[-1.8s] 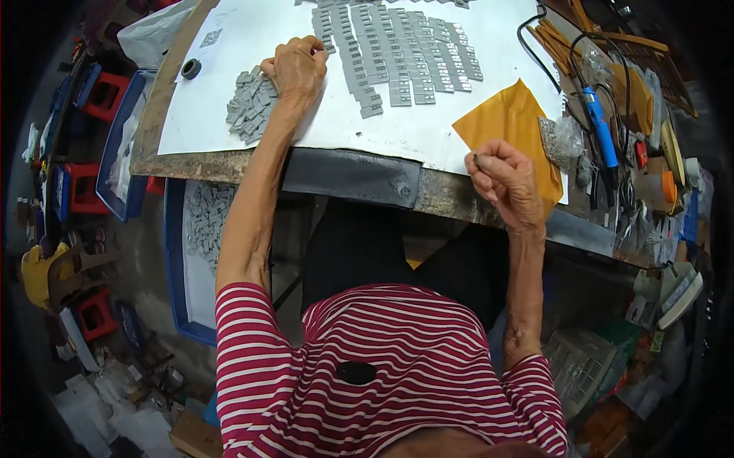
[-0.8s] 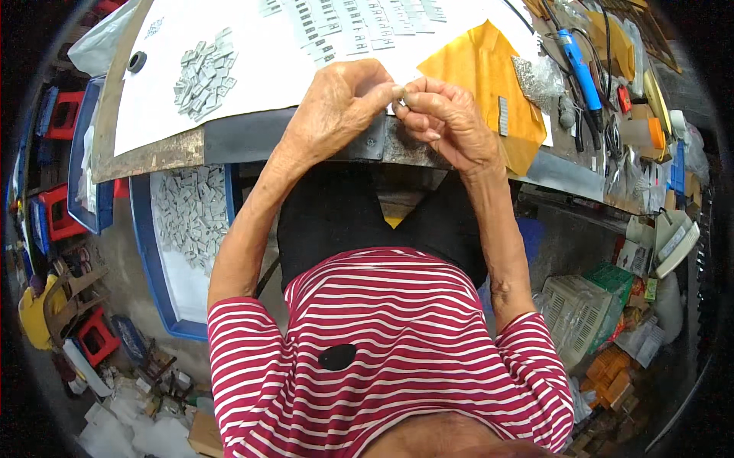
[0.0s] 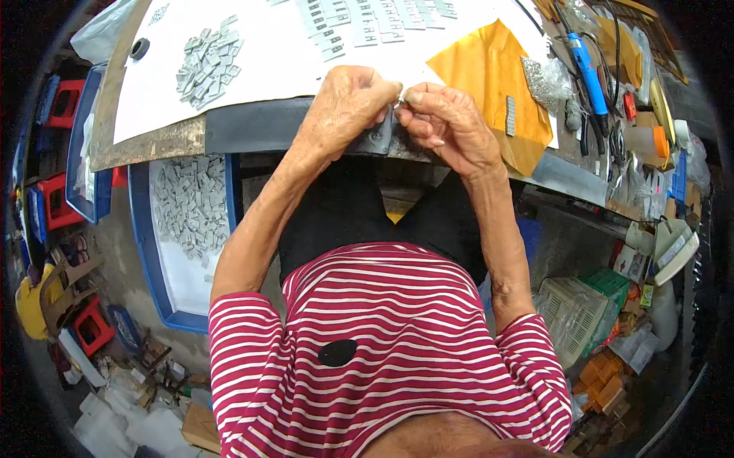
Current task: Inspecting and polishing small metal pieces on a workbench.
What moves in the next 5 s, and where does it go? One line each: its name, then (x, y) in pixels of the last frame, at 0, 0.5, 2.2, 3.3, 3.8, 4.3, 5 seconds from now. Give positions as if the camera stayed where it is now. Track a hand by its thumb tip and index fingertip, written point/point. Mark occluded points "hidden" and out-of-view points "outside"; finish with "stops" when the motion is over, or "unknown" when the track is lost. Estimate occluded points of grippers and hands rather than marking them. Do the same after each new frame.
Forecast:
small grey rectangular piece: (398, 101) (402, 106) (389, 80) (401, 93) (416, 118) stops
left hand: (395, 88)/(379, 113) (393, 96)/(384, 109) (376, 66)/(395, 57) (400, 94)/(408, 78) (405, 118)/(412, 108) (406, 114)/(410, 113) (415, 116)/(418, 115)
right hand: (418, 94)/(407, 103) (415, 100)/(415, 112) (422, 99)/(417, 102) (431, 108)/(427, 112) (434, 111)/(429, 115) (432, 117)/(431, 124) (428, 118)/(430, 126)

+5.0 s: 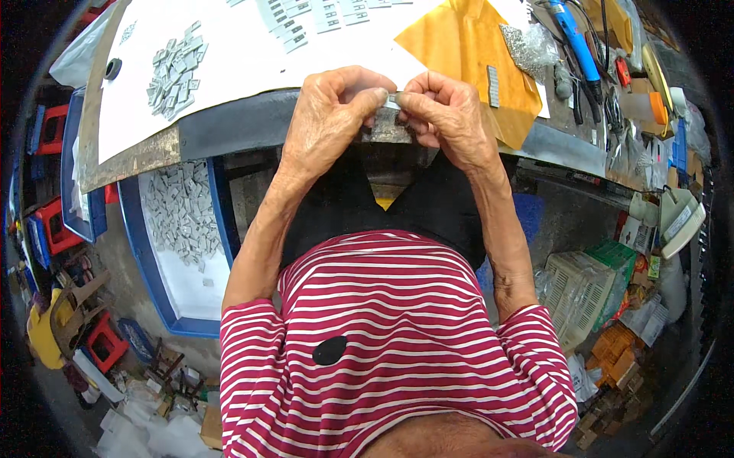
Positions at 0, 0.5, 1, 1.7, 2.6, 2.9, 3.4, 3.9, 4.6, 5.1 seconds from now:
small grey rectangular piece: (391, 101) (392, 97) (374, 73) (248, 10) (244, 4) stops
left hand: (386, 95)/(390, 94) (382, 95)/(390, 87) (363, 78)/(366, 61) (244, 14)/(236, 9) (234, 9)/(231, 4) (231, 31)/(228, 23) (194, 75)/(197, 65) (190, 84)/(192, 73) (202, 68)/(200, 61) (206, 56)/(204, 53)
right hand: (401, 96)/(406, 104) (402, 89)/(396, 94) (391, 61)/(381, 69) (412, 80)/(398, 79) (440, 106)/(428, 102) (515, 69)/(507, 63) (499, 71)/(496, 65) (501, 76)/(503, 73) (482, 82)/(485, 85) (415, 96)/(414, 98)

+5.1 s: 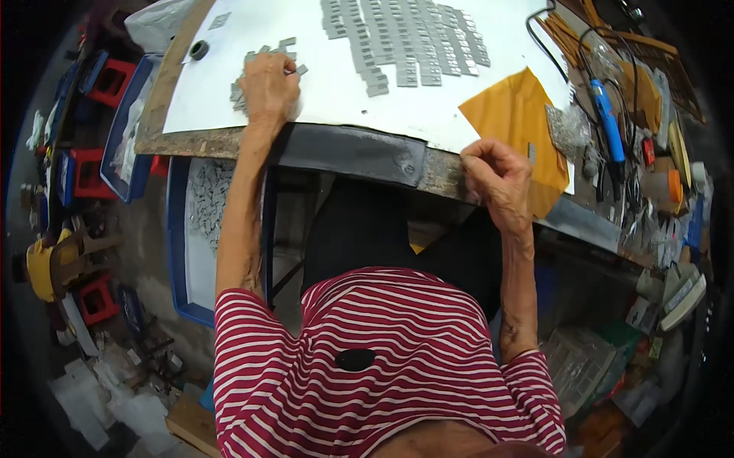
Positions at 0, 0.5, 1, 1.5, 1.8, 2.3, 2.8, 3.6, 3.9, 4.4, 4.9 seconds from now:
small grey rectangular piece: hidden hidden (345, 77) (433, 123) (442, 127) (445, 140) (445, 154) (418, 124) (345, 63) (340, 48) (340, 43)
left hand: (293, 72)/(291, 70) (293, 76)/(300, 67) (350, 87)/(350, 73) (424, 117)/(431, 107) (430, 120)/(436, 111) (439, 133)/(445, 127) (441, 150)/(445, 142) (409, 130)/(407, 113) (348, 69)/(342, 63) (334, 51)/(327, 44) (334, 47)/(332, 45)
right hand: (468, 159)/(466, 161) (467, 147)/(460, 139) (468, 144)/(463, 138) (465, 143)/(459, 135) (463, 139)/(457, 132) (456, 145)/(457, 140) (456, 154)/(452, 149) (441, 119)/(427, 118) (454, 129)/(440, 126) (460, 160)/(449, 157) (478, 181)/(469, 177)

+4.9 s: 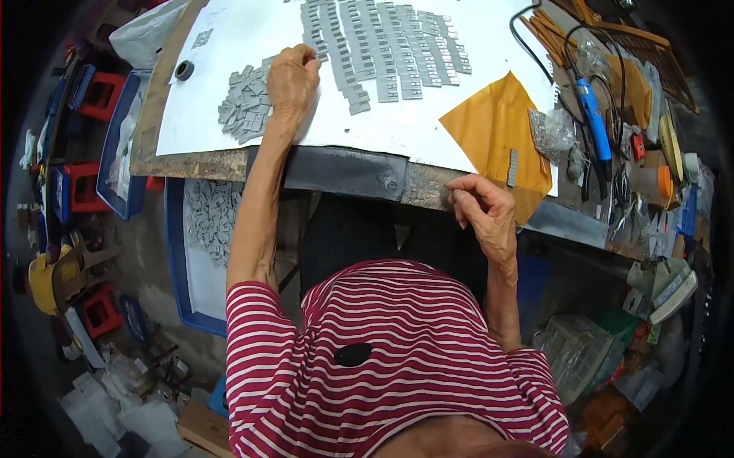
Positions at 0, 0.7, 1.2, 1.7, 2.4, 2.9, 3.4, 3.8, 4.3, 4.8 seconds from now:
small grey rectangular piece: hidden hidden hidden hidden hidden (274, 71) (384, 136) (401, 150) (406, 157) (410, 161)
tiny metal clip: hidden hidden hidden hidden hidden (504, 145) (447, 146) (411, 156) hidden hidden
left hand: (316, 61)/(313, 58) (306, 94)/(306, 85) (305, 134)/(312, 121) (311, 132)/(316, 123) (275, 73)/(273, 66) (279, 74)/(277, 66) (376, 131)/(373, 121) (387, 143)/(390, 131) (398, 151)/(400, 142) (401, 156)/(405, 147)
right hand: (459, 192)/(450, 187) (521, 152)/(522, 147) (520, 154)/(518, 151) (522, 152)/(520, 148) (532, 149)/(533, 147) (514, 148)/(510, 144) (456, 149)/(449, 140) (422, 155)/(415, 146) (418, 158)/(417, 151) (419, 162)/(417, 155)

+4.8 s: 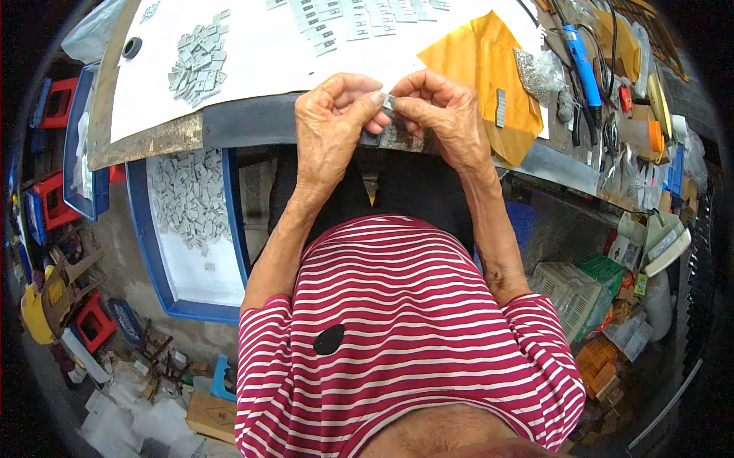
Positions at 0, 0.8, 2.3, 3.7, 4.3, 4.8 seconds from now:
small grey rectangular piece: (388, 102) (382, 103) (280, 18) (277, 11) stops
left hand: (376, 97)/(380, 87) (375, 108)/(377, 95) (272, 22)/(266, 16) (229, 43)/(233, 33) (203, 67)/(207, 57) (225, 47)/(217, 41)
right hand: (398, 102)/(394, 95) (396, 100)/(393, 99) (441, 117)/(431, 112) (506, 92)/(505, 87) (510, 94)/(511, 91) (502, 104)/(503, 108)

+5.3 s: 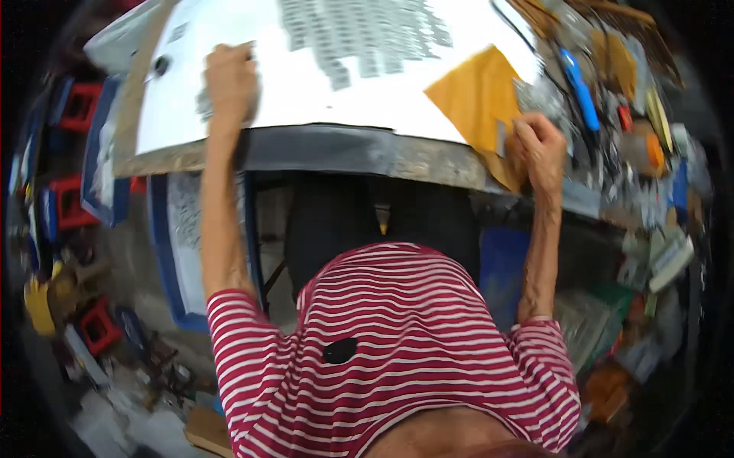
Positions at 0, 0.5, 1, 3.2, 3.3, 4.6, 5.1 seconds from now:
small grey rectangular piece: hidden hidden hidden (400, 127) (400, 128) (405, 147) (401, 138)
left hand: (249, 62)/(247, 53) (247, 65)/(241, 60) (247, 66)/(241, 64) (388, 123)/(391, 113) (388, 124)/(392, 114) (395, 148)/(400, 138) (392, 141)/(397, 128)
right hand: (519, 122)/(515, 125) (508, 116)/(512, 115) (505, 118)/(507, 116) (416, 127)/(411, 123) (416, 127)/(412, 124) (413, 144)/(410, 138) (413, 137)/(409, 133)

